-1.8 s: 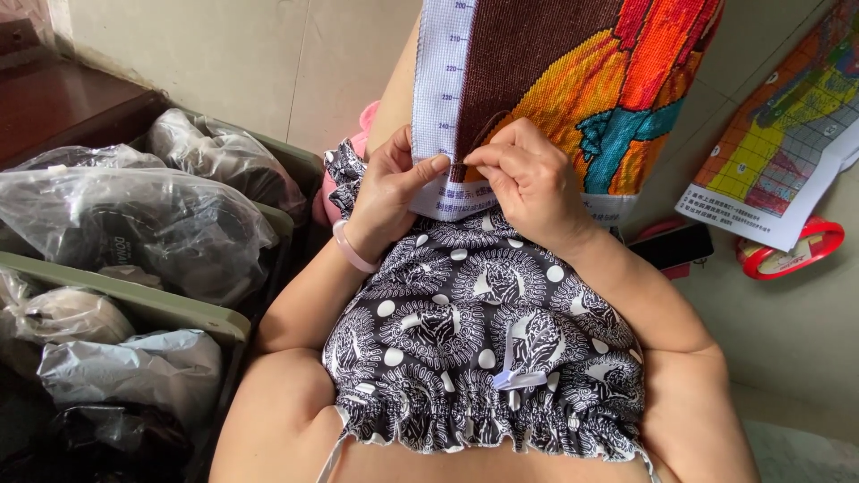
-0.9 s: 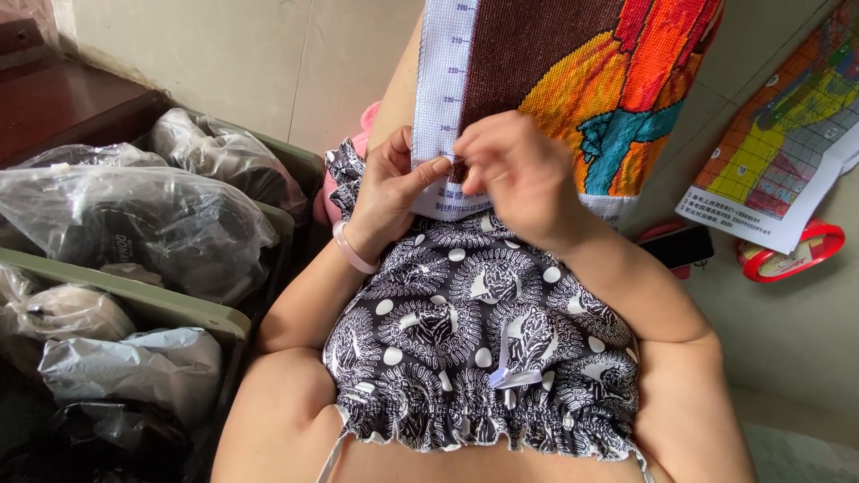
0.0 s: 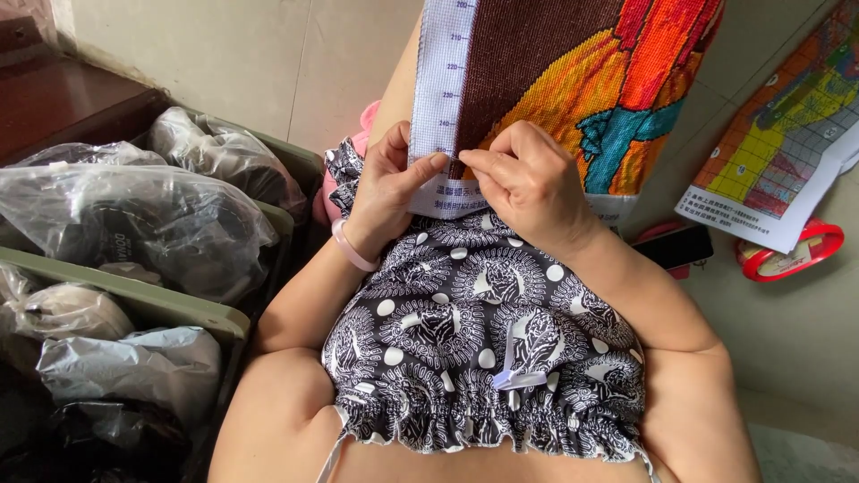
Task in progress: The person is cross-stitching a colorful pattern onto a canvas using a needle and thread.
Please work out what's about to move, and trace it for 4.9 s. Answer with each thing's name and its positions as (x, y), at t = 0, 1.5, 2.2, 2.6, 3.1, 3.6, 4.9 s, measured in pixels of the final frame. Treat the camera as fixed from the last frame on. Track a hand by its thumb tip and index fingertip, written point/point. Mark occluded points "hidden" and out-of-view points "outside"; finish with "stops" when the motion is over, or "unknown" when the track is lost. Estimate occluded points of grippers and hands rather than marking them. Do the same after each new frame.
sewing needle with brown thread: (455, 158) (457, 163) (512, 153) (474, 157) (454, 160) (459, 159) (555, 98)
left hand: (445, 155)/(424, 151) (449, 154)/(435, 138) (447, 164)/(428, 155) (442, 150)/(424, 147) (445, 152)/(424, 148) (447, 152)/(429, 145) (449, 164)/(436, 147)
right hand: (479, 156)/(466, 160) (485, 160)/(467, 163) (573, 117)/(575, 110) (493, 150)/(482, 158) (484, 154)/(466, 163) (486, 154)/(472, 160) (606, 94)/(617, 76)

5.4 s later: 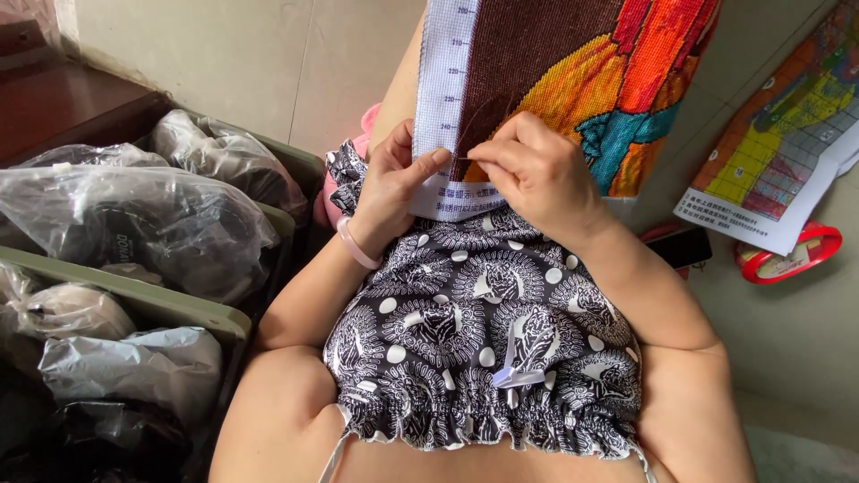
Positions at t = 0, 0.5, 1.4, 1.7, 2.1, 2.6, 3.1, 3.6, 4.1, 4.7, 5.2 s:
sewing needle with brown thread: (463, 158) (459, 157) (459, 160) (459, 159) (460, 161) (458, 163) (444, 163) (529, 133) (458, 160) stops
left hand: (447, 148)/(429, 142) (448, 151)/(430, 145) (449, 152)/(432, 144) (450, 154)/(431, 146) (450, 152)/(433, 142) (450, 154)/(432, 144) (443, 162)/(423, 158) (440, 166)/(424, 155) (443, 156)/(422, 152) (446, 158)/(425, 154) (449, 154)/(432, 145)
right hand: (488, 150)/(475, 155) (493, 153)/(472, 158) (490, 160)/(471, 163) (493, 158)/(469, 162) (490, 159)/(470, 163) (479, 159)/(467, 163) (451, 170)/(446, 173) (550, 133)/(552, 128) (485, 156)/(469, 164) (483, 154)/(467, 159) (483, 162)/(469, 168)

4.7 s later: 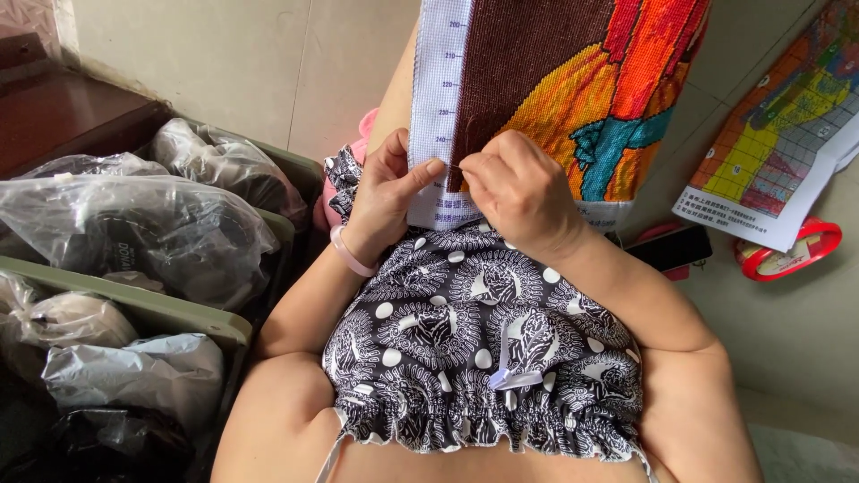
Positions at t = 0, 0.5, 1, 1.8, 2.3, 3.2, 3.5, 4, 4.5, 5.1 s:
sewing needle with brown thread: (456, 166) (454, 166) (454, 168) (486, 148) (450, 161) (452, 162) (456, 161) (457, 164) (446, 161) (462, 160)
left hand: (441, 160)/(420, 157) (444, 157)/(427, 148) (446, 160)/(429, 151) (442, 153)/(421, 150) (440, 156)/(420, 153) (443, 158)/(420, 156) (444, 154)/(426, 150) (446, 156)/(433, 143) (448, 158)/(431, 153) (446, 153)/(427, 147)
right hand: (477, 156)/(462, 161) (477, 164)/(463, 170) (466, 165)/(461, 166) (499, 136)/(490, 145) (483, 157)/(464, 162) (481, 160)/(459, 163) (481, 160)/(469, 164) (474, 162)/(466, 166) (452, 150)/(448, 159) (485, 147)/(476, 153)

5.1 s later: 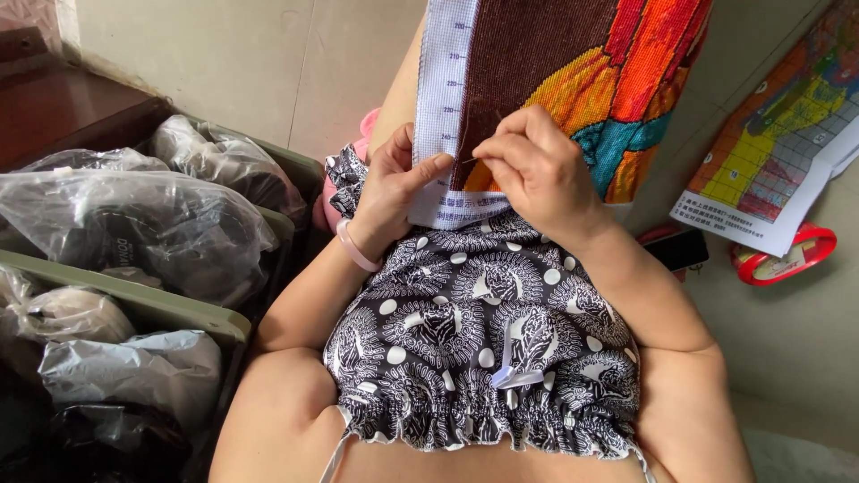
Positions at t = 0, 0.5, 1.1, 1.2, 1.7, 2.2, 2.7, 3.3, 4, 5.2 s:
colorful cross-stitch canvas: (550, 105) (552, 106) (549, 105) (548, 105) (551, 107) (548, 106) (528, 96) (538, 89) (518, 102) (513, 109)
sewing needle with brown thread: (467, 161) (458, 160) (460, 161) (460, 162) (445, 166) (574, 150) (513, 163) (534, 147) (529, 194) (432, 172)
left hand: (451, 154)/(432, 148) (450, 155)/(429, 151) (449, 153)/(431, 146) (450, 153)/(433, 144) (454, 168)/(427, 164) (430, 168)/(409, 162) outside/(442, 15) (422, 207)/(417, 171) (403, 163)/(392, 161) (427, 169)/(404, 163)
right hand: (490, 148)/(481, 154) (490, 154)/(470, 162) (485, 155)/(471, 162) (485, 157)/(471, 164) (454, 164)/(441, 158) (617, 132)/(624, 118) (520, 164)/(522, 161) (543, 142)/(541, 145) (559, 186)/(565, 191) (458, 170)/(437, 172)

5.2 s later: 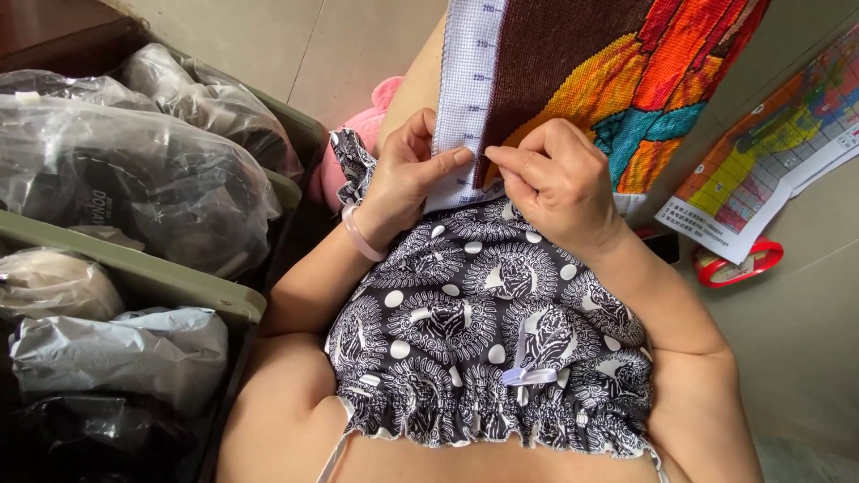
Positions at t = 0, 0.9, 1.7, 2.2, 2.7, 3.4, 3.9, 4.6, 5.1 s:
colorful cross-stitch canvas: (580, 94) (596, 88) (591, 93) (596, 95) (590, 94) (589, 95) (594, 97) (613, 91) (600, 59)
sewing needle with brown thread: (482, 152) (488, 163) (470, 164) (513, 159) (481, 158) (483, 160) (470, 156) (604, 142) (592, 131)
left hand: (473, 149)/(446, 138) (477, 153)/(457, 138) (474, 160)/(460, 140) (472, 153)/(450, 144) (467, 152)/(446, 145) (467, 151)/(449, 141) (475, 158)/(459, 141) (475, 165)/(456, 153) (457, 167)/(445, 149)
right hand: (511, 153)/(488, 152) (508, 160)/(498, 161) (475, 159)/(471, 169) (526, 152)/(525, 158) (517, 156)/(493, 159) (507, 159)/(492, 163) (482, 161)/(473, 159) (679, 135)/(656, 119) (610, 136)/(623, 126)

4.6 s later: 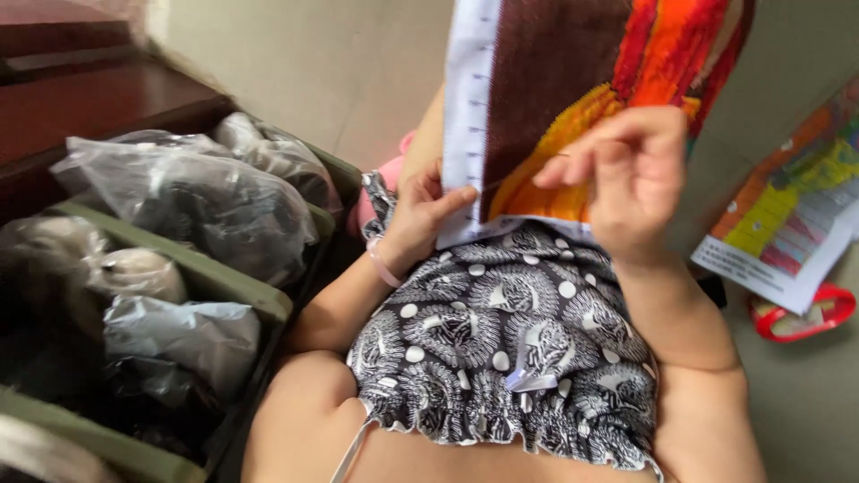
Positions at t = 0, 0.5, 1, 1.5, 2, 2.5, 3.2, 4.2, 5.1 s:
colorful cross-stitch canvas: (588, 121) (570, 94) (572, 111) (573, 120) (569, 123) stops
sewing needle with brown thread: (564, 154) (565, 152) (548, 158) (522, 173) (476, 178) (475, 178) (479, 180) (479, 183) (487, 179)
left hand: (474, 190)/(457, 181) (458, 191)/(447, 177) (462, 179)/(443, 174) (464, 176)/(451, 167) (465, 179)/(447, 170) (465, 181)/(444, 172) (473, 179)/(455, 169) (469, 179)/(461, 156) (463, 173)/(452, 162)
right hand: (619, 142)/(606, 134) (580, 154)/(590, 145) (566, 156)/(562, 155) (535, 164)/(530, 169) (503, 179)/(483, 179) (506, 182)/(479, 179) (503, 174)/(484, 179) (495, 179)/(486, 183) (508, 172)/(501, 176)

